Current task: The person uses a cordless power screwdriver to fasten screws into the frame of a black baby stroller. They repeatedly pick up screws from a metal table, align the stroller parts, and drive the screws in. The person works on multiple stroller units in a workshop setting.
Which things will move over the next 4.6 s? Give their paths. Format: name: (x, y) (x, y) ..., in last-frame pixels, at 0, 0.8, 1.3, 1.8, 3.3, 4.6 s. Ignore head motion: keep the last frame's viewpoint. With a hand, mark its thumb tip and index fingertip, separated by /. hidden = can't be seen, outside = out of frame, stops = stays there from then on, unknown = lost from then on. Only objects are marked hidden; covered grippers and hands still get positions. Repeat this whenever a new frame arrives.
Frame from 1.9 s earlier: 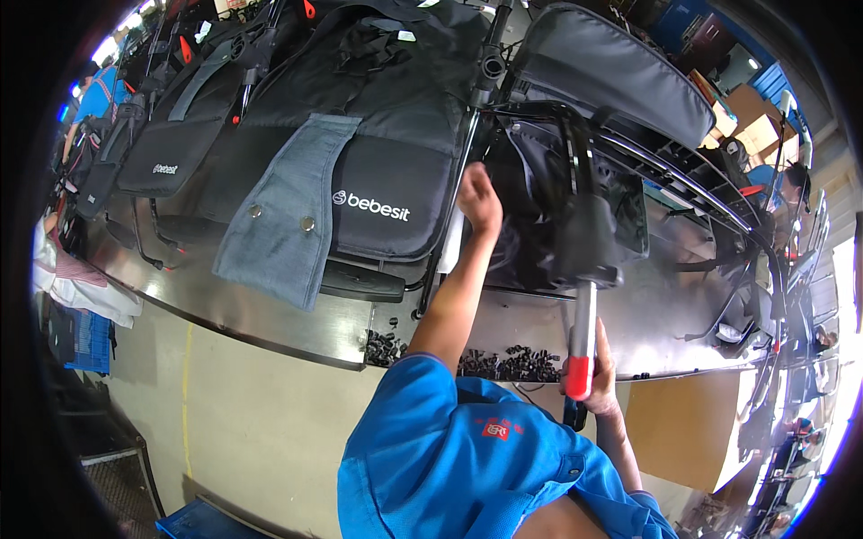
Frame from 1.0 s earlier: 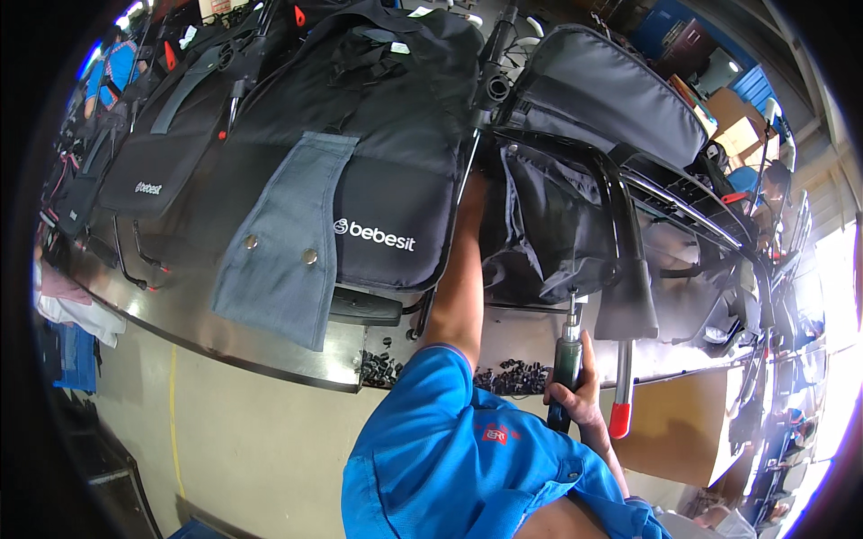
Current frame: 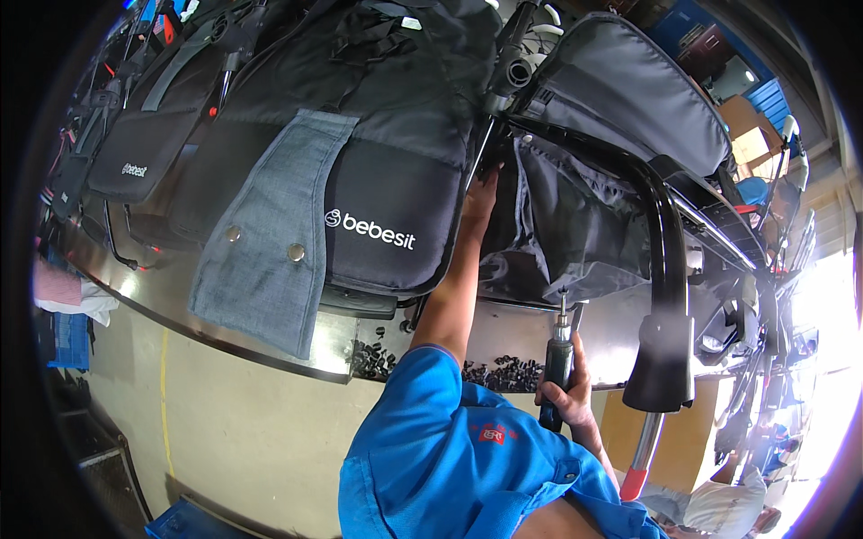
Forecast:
green power screwdriver: (558, 367) (534, 359) (486, 245) (487, 238) (775, 323) (640, 475)
black baby stroller: (600, 195) (596, 202) (599, 211) (605, 211) (749, 334) (647, 300)
left hand: (498, 167)/(478, 155) (493, 172)/(489, 170) (488, 166)/(476, 154) (484, 168)/(471, 156) (707, 509)/(762, 334) (444, 450)/(427, 435)
right hand: (546, 389)/(574, 335) (521, 383)/(544, 319) (466, 254)/(500, 214) (468, 248)/(503, 212) (769, 322)/(802, 291) (635, 479)/(653, 458)

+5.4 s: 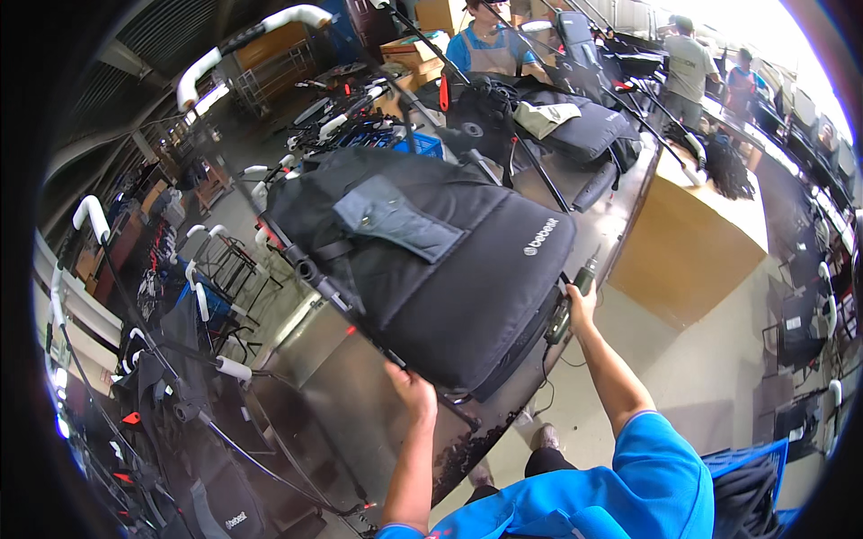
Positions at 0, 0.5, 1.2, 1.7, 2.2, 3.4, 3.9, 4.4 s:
green power screwdriver: (576, 294) (589, 353) (508, 442) (510, 461) (473, 503) outside (366, 533) (506, 502)
black baby stroller: (418, 256) (503, 167) (506, 206) stops
black baby stroller: (189, 465) (189, 465) (189, 465) (189, 465) (189, 465) (205, 486) (217, 462) (300, 444)
left hand: (420, 354)/(399, 343) (490, 251)/(479, 245) (439, 468)/(430, 456) (440, 460)/(434, 459) (413, 496)/(411, 491) outside outside outside
right hand: (570, 284)/(580, 275) (584, 348)/(586, 334) (503, 442)/(507, 421) (505, 470)/(504, 434) (491, 521)/(451, 484) outside/(323, 532) outside/(349, 523) (492, 516)/(497, 463)

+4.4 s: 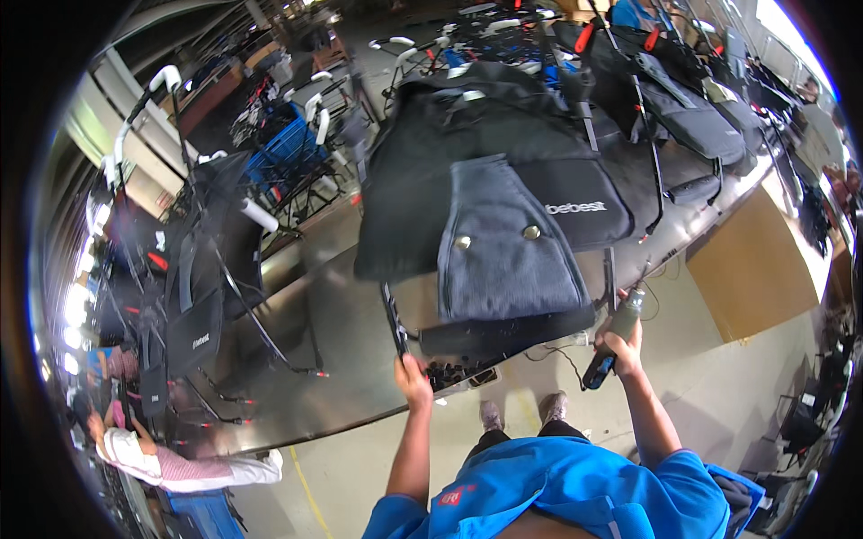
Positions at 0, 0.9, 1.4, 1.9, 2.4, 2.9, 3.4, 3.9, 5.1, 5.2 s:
green power screwdriver: (619, 329) (645, 158) (614, 184) (615, 198) (535, 211) (589, 166) (607, 162) (545, 319) (454, 371) (422, 385)
black baby stroller: (485, 189) (483, 142) (504, 125) (552, 108) (524, 114) (596, 112) (601, 131) (576, 173) stops
small black plastic clip: hidden hidden hidden hidden hidden hidden hidden hidden (394, 338) (374, 350)
left hand: (404, 355)/(415, 363) (468, 248)/(460, 239) (381, 251)/(400, 263) (394, 149)/(412, 155) (378, 160)/(396, 159) (477, 103)/(488, 122) (505, 226)/(502, 221) (493, 336)/(489, 325) (392, 340)/(386, 334) (372, 354)/(367, 348)
right hand: (607, 335)/(620, 291) (630, 157)/(654, 126) (596, 197)/(601, 142) (576, 226)/(607, 157) (503, 247)/(531, 167) (568, 158)/(623, 132) (586, 157)/(615, 126) (540, 335)/(534, 296) (465, 406)/(436, 342) (430, 420)/(407, 356)

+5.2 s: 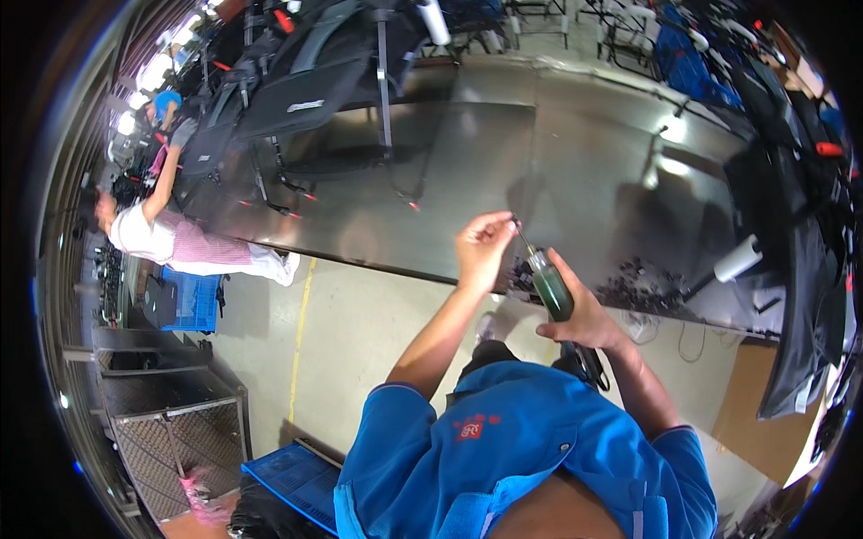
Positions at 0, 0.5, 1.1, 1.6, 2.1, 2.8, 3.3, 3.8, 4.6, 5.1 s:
green power screwdriver: (553, 292) (395, 201) (486, 206) (682, 349) (845, 343) hidden (752, 255) (721, 327) (719, 280) (719, 287)
black baby stroller: (321, 67) (321, 67) (364, 62) (555, 73) (717, 137) (679, 96) (686, 92) (625, 66) (613, 66) (639, 67)
small black plastic clip: (515, 222) (367, 165) (498, 130) hidden hidden hidden hidden (743, 259) hidden hidden
left hand: (510, 226)/(508, 215) (313, 264)/(312, 259) (304, 232)/(327, 226) (361, 279)/(383, 264) (458, 267)/(487, 229) outside/(561, 17) (602, 114)/(628, 130) (722, 186)/(722, 187) (705, 128)/(700, 116) (698, 105)/(706, 112)
right hand: (538, 334)/(552, 252) (392, 217)/(390, 175) (465, 220)/(488, 170) (655, 357)/(716, 294) unknown

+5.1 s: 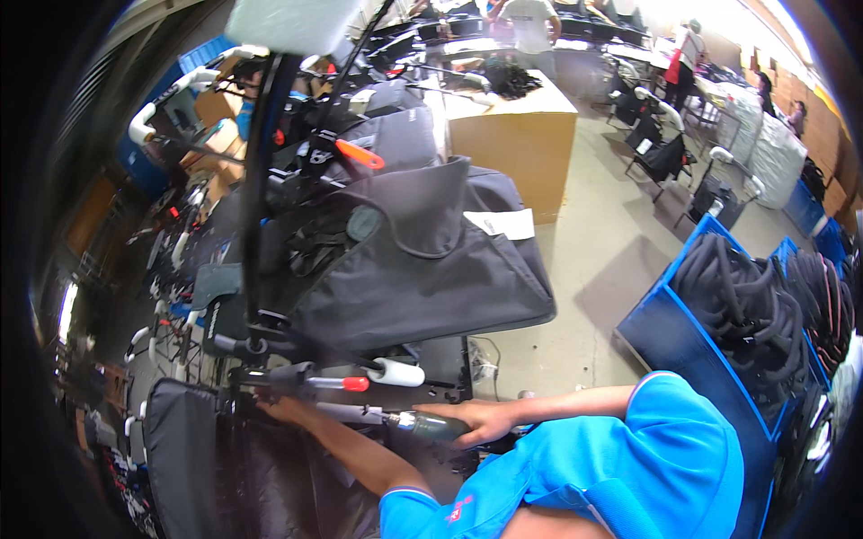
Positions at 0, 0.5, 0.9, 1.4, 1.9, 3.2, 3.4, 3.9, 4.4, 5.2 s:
green power screwdriver: (434, 427) (438, 440) (422, 435) (429, 443) (417, 424) (329, 417) (324, 418) (309, 418) (436, 408) (490, 422)
black baby stroller: (243, 458) (260, 490) (258, 492) (262, 496) (277, 502) (289, 512) (292, 518) (294, 516) (296, 505) (296, 505)
small black plastic clip: hidden (368, 422) (355, 406) (370, 440) (359, 407) hidden hidden hidden hidden hidden
left hand: (257, 395)/(261, 383) (277, 398)/(270, 397) (274, 405)/(270, 402) (259, 420)/(256, 413) (269, 402)/(267, 403) (274, 412)/(262, 414) (272, 406)/(260, 407) (283, 406)/(271, 403) (451, 442)/(447, 448) (448, 443)/(453, 441)
right hand: (459, 446)/(417, 404) (454, 457)/(410, 421) (436, 454)/(397, 416) (448, 456)/(406, 423) (429, 438)/(397, 405) (338, 443)/(300, 402) (332, 444)/(295, 402) (322, 441)/(282, 401) (449, 430)/(413, 395) (515, 426)/(464, 424)

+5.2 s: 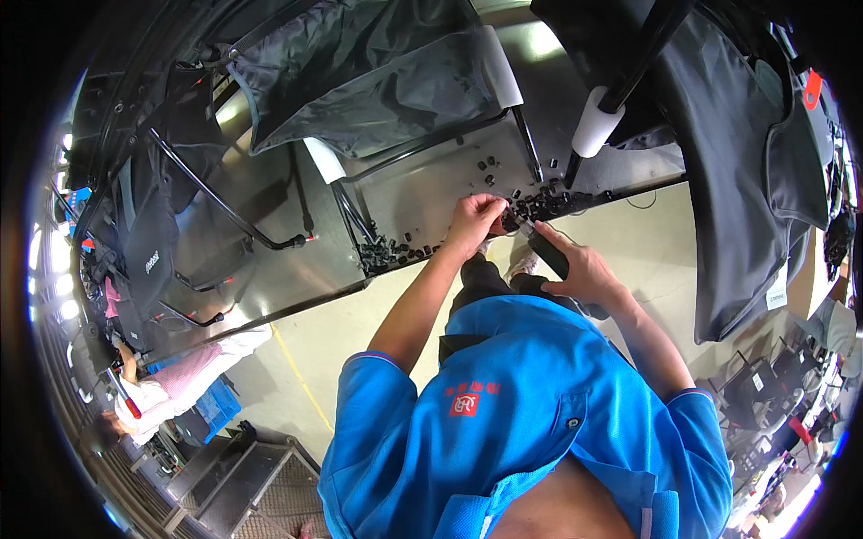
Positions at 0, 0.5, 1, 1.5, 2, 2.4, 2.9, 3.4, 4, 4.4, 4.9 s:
green power screwdriver: (550, 253) (551, 243) (558, 210) (555, 191) (565, 179) (568, 162) (555, 139) (546, 125) (515, 75) (517, 123) (516, 118)
black baby stroller: (330, 54) (330, 54) (330, 54) (330, 54) (316, 14) (333, 25) (332, 27) (323, 31) (324, 37) (326, 45) (333, 41)
small black plastic clip: hidden hidden (510, 128) (513, 95) (541, 81) (564, 70) (540, 51) (527, 39) hidden hidden hidden
left hand: (503, 201)/(507, 206) (493, 172)/(505, 174) (505, 130)/(509, 117) (508, 100)/(513, 86) outside outside outside outside (450, 15)/(449, 5) (447, 44)/(446, 33) (455, 38)/(454, 27)
right hand: (549, 285)/(540, 220) (545, 275)/(547, 209) (539, 243)/(564, 167) (535, 233)/(561, 144) (537, 212)/(584, 130) (538, 196)/(584, 126) (530, 175)/(566, 106) (525, 160)/(559, 87) (489, 90)/(512, 41) (474, 85)/(490, 26) (472, 75)/(489, 15)

